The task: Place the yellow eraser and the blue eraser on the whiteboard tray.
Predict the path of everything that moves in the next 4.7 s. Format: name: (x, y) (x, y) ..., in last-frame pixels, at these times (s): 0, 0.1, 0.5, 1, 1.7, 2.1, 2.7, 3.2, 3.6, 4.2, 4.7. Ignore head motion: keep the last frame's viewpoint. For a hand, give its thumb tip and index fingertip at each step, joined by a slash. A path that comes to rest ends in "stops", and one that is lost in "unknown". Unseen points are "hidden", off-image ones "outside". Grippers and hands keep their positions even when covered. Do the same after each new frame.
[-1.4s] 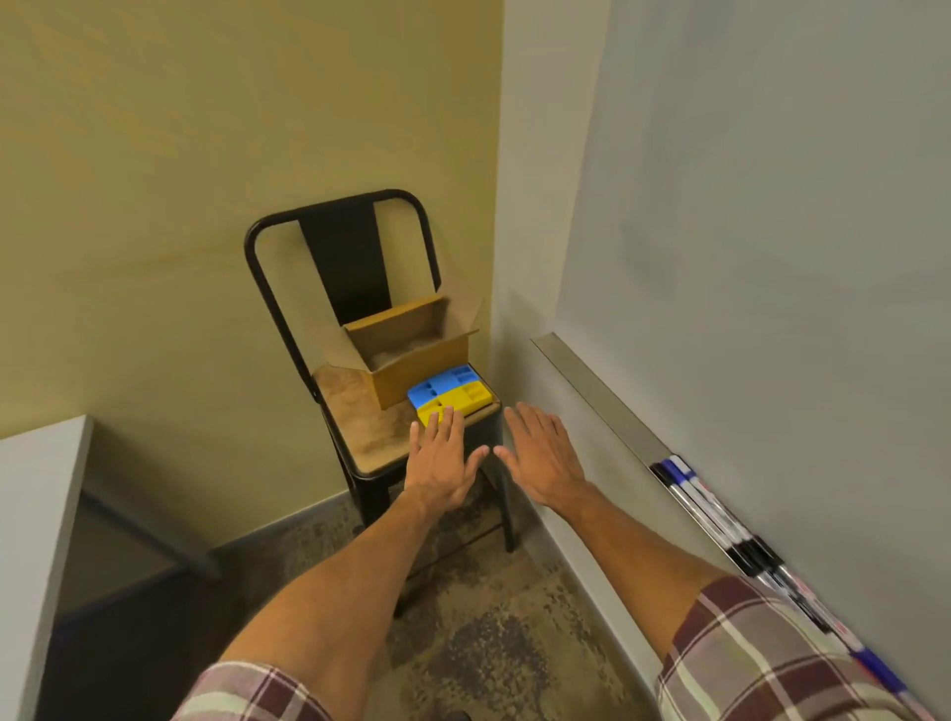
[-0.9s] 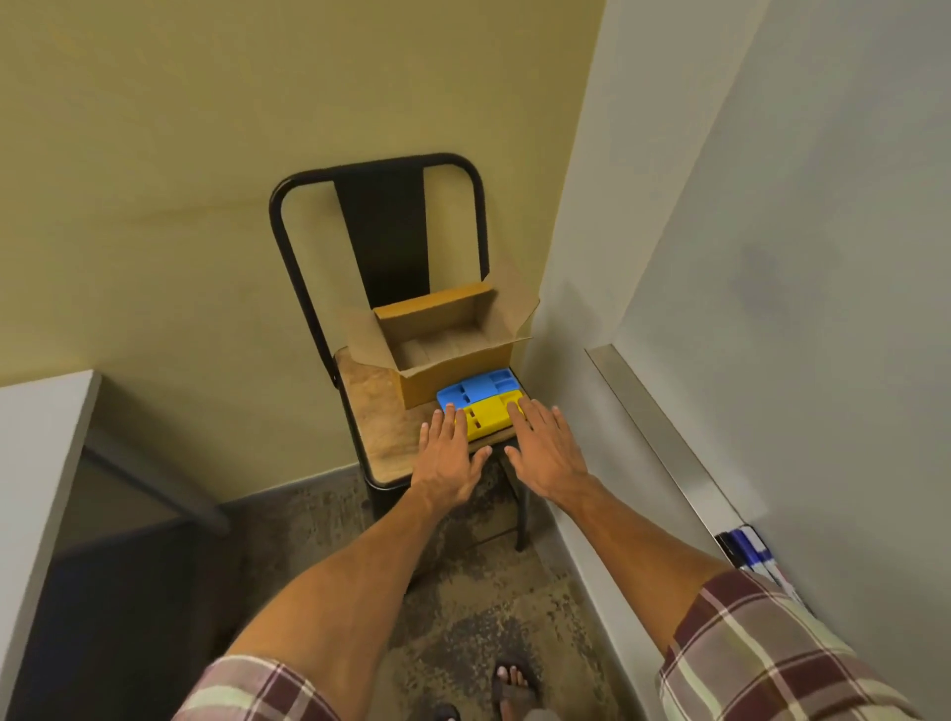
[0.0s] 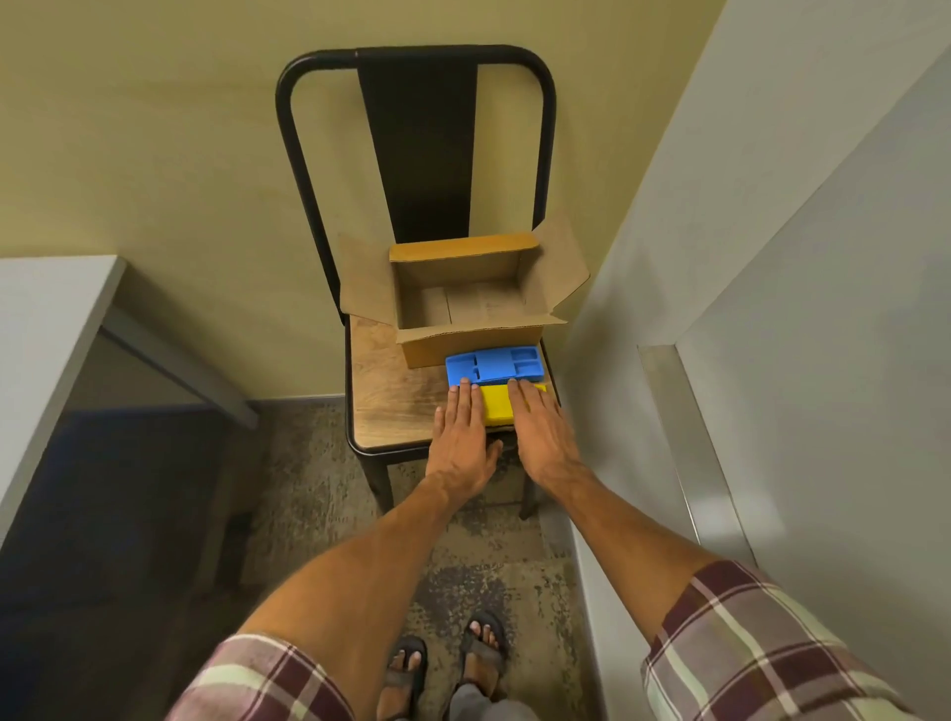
yellow eraser: (501, 403) (501, 408) (516, 413) (608, 394) (710, 491) (740, 556) (737, 547) (738, 548) (742, 557) stops
left hand: (499, 434)/(471, 383) (497, 438)/(472, 386) (484, 429)/(489, 372) (565, 399)/(594, 347) (679, 474)/(732, 451) (694, 507)/(776, 497) (684, 497)/(761, 489) (690, 507)/(759, 496) (700, 526)/(758, 505) (693, 520)/(734, 479) (590, 433)/(601, 377)
right hand: (514, 431)/(517, 370) (509, 433)/(519, 373) (520, 441)/(537, 381) (620, 429)/(645, 375) (697, 535)/(760, 505) (715, 592)/(804, 581) (698, 573)/(789, 563) (692, 583)/(780, 577) (694, 592)/(781, 594) (684, 556)/(755, 536) (605, 449)/(638, 402)

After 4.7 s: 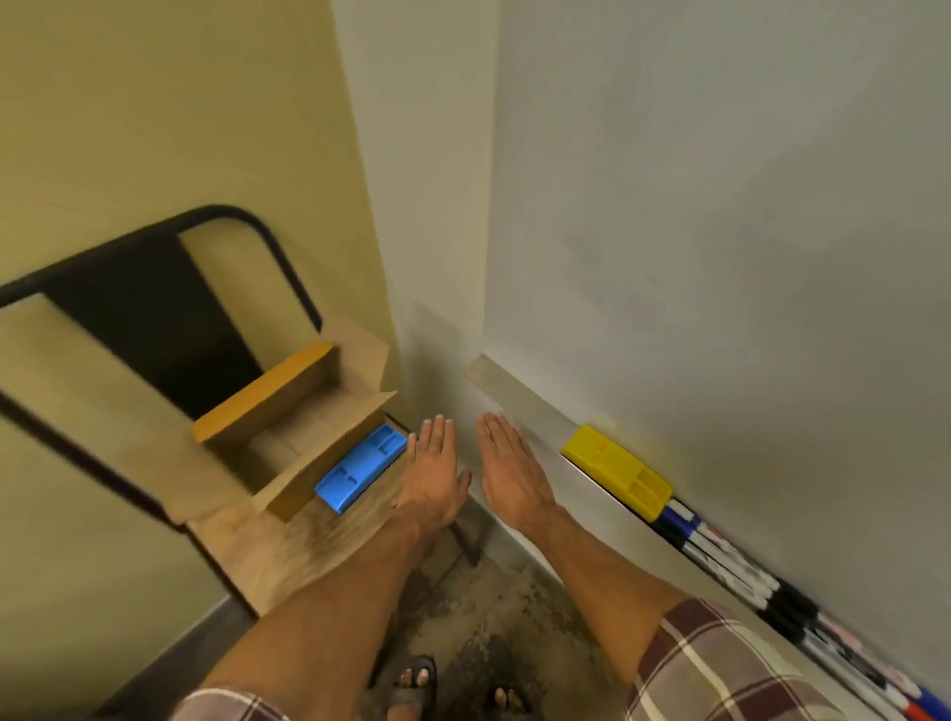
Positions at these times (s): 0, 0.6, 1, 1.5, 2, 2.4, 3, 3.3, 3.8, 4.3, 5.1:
blue eraser: (361, 467) (361, 467) (358, 465) (375, 479) (408, 463) (467, 455) (687, 580) (863, 669) outside outside outside
left hand: (469, 460)/(447, 413) (388, 492)/(338, 465) (380, 493)/(333, 466) (374, 514)/(335, 466) (382, 522)/(364, 448) (423, 501)/(425, 431) (625, 599)/(661, 529) (777, 672)/(850, 609) outside outside outside
right hand: (487, 464)/(483, 413) (409, 477)/(383, 429) (384, 487)/(363, 429) (395, 488)/(372, 444) (438, 470)/(421, 434) (502, 471)/(494, 412) (735, 640)/(755, 566) outside outside outside outside

